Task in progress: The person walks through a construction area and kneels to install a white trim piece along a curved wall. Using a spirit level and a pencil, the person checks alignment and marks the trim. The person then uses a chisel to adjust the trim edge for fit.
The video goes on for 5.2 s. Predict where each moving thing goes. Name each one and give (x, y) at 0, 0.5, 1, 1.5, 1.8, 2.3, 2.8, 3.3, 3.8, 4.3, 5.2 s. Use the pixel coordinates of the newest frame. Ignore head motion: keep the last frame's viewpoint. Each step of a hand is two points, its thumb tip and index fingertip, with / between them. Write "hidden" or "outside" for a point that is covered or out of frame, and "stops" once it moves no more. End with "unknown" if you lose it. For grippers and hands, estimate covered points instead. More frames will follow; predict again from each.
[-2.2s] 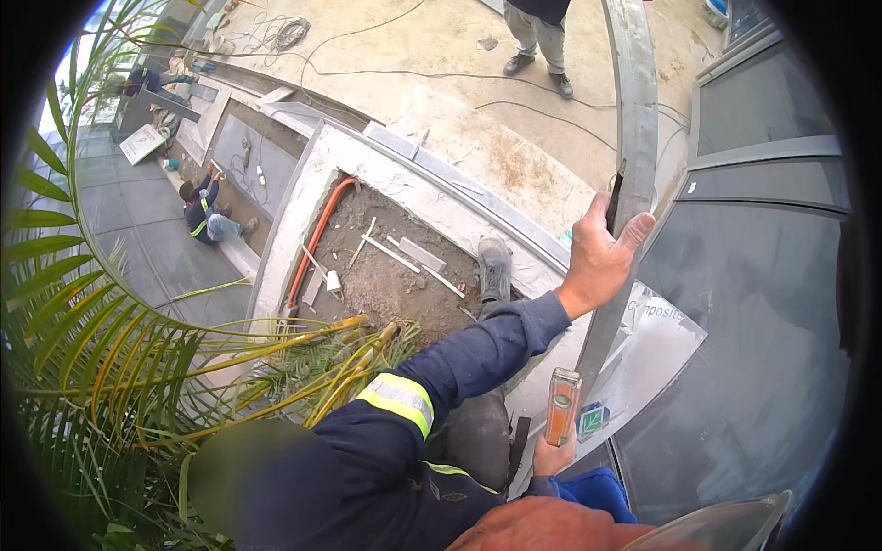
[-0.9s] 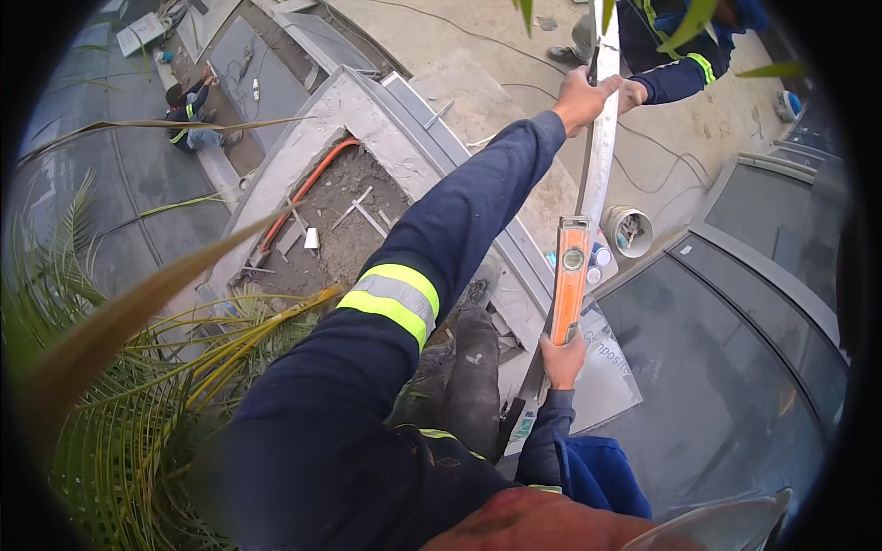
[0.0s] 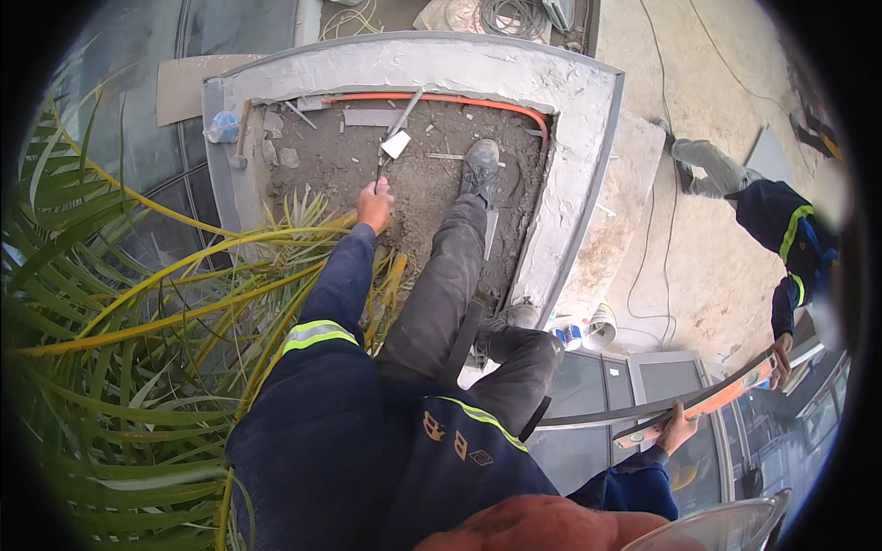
orange spirit level: (696, 408) (779, 301) (783, 145) outside outside outside (265, 42) (274, 52) (260, 51) (270, 88) (328, 65)
black pencil: (379, 172) (290, 137) (217, 271) (244, 280) (254, 297) (240, 263) (231, 239) (226, 221) (217, 182) stops
long metal trim strip: (661, 408) (759, 293) (777, 123) hidden hidden hidden hidden hidden hidden hidden hidden
left hand: (383, 181)/(384, 193) (290, 146)/(282, 151) (218, 275)/(213, 287) (243, 273)/(241, 294) (254, 287)/(261, 310) (285, 304)/(290, 317) (298, 303)/(296, 319) (225, 214)/(232, 219) (221, 178)/(219, 184) stops
right hand: (680, 403)/(682, 403) (759, 286)/(761, 296) (767, 129)/(775, 147) outside outside outside (257, 45)/(267, 30) (270, 59)/(271, 46) (244, 65)/(244, 51) (259, 87)/(258, 84) (329, 80)/(332, 63)

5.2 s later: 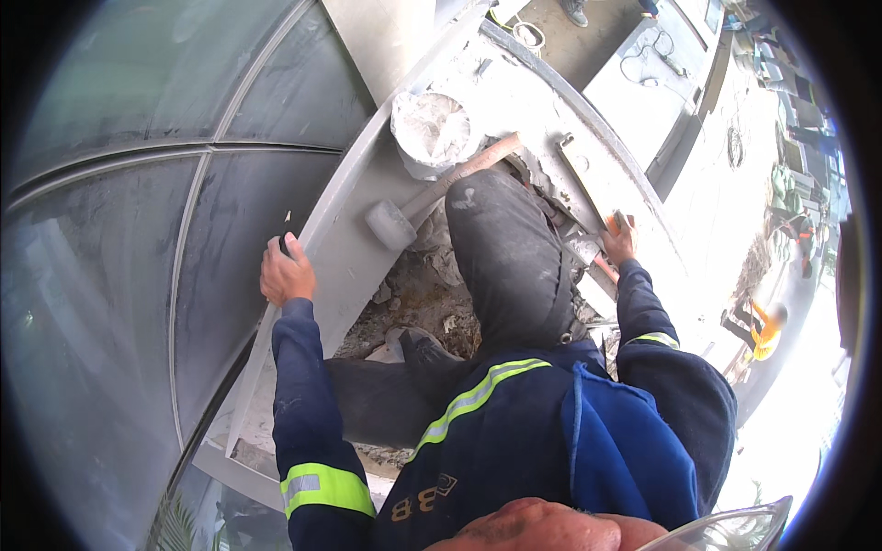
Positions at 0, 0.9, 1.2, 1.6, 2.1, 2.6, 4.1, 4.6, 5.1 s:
black pencil: (285, 237) (296, 205) (300, 193) (447, 125) (419, 57) (691, 219) (300, 197) (304, 199) (308, 195)
rubber mallet with wooden handle: (436, 191) (490, 190) (528, 194) (576, 244) (551, 265) stops
blue tub lined with a plastic bag: (431, 131) (431, 131) (431, 131) (451, 151) (487, 107) (687, 248) (671, 309) stops
left hand: (290, 236)/(278, 242) (285, 226)/(280, 233) (313, 206)/(284, 193) (440, 157)/(442, 88) (464, 99)/(450, 84) (700, 250)/(666, 208) (297, 206)/(292, 207) (310, 199)/(295, 206) (312, 198)/(297, 205)
right hand: (601, 229)/(613, 210) (477, 197)/(476, 183) (538, 228)/(548, 218) (576, 265)/(589, 258) (604, 221)/(611, 161) (662, 260)/(722, 230) (659, 240)/(679, 246) (458, 81)/(473, 53) (456, 129)/(455, 102)

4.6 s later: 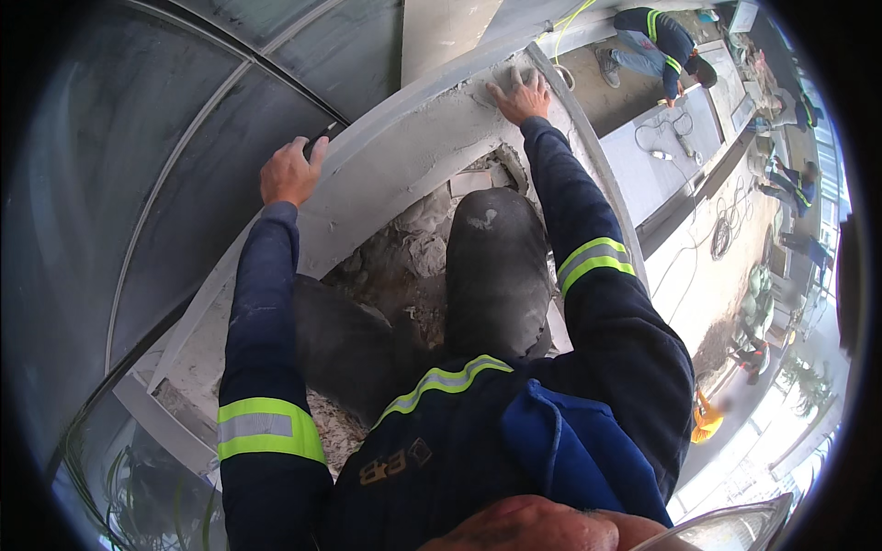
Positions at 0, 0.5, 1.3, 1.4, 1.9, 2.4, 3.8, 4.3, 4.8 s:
thin steel chisel: hidden hidden hidden hidden hidden hidden (549, 252) (517, 169) (431, 118)
right hand: (493, 87)/(514, 69) (478, 126)/(485, 102) (529, 123)/(533, 108) (521, 152)/(523, 134) (487, 202)/(474, 183) (490, 180)/(496, 167) (537, 249)/(545, 251) (530, 182)/(536, 174) (432, 128)/(434, 118)

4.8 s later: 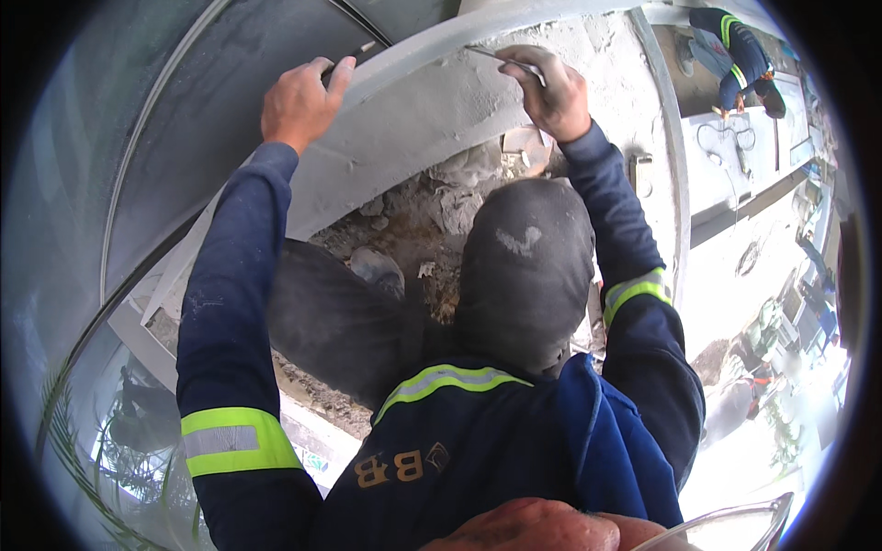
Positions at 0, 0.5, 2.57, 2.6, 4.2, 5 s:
thin steel chisel: (507, 61) (490, 72) (554, 52) (554, 55) (658, 43) (656, 35)
right hand: (506, 74)/(512, 62) (500, 90)/(501, 78) (566, 71)/(561, 58) (560, 72)/(555, 59) (686, 46)/(688, 50) (698, 45)/(697, 51)

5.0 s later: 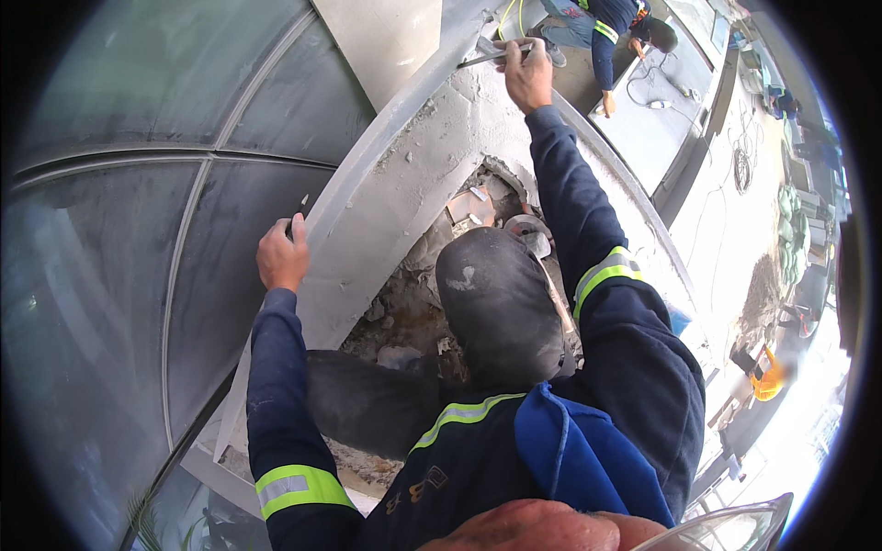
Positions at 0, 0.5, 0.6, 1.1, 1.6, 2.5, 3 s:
thin steel chisel: (493, 56) (498, 57) (500, 47) (502, 47) (511, 49) (506, 52) (513, 47)
right hand: (525, 37)/(530, 41) (517, 41)/(523, 46) (510, 38)/(516, 43) (508, 40)/(513, 45) (522, 43)/(524, 46) (515, 42)/(515, 45) (530, 36)/(522, 36)

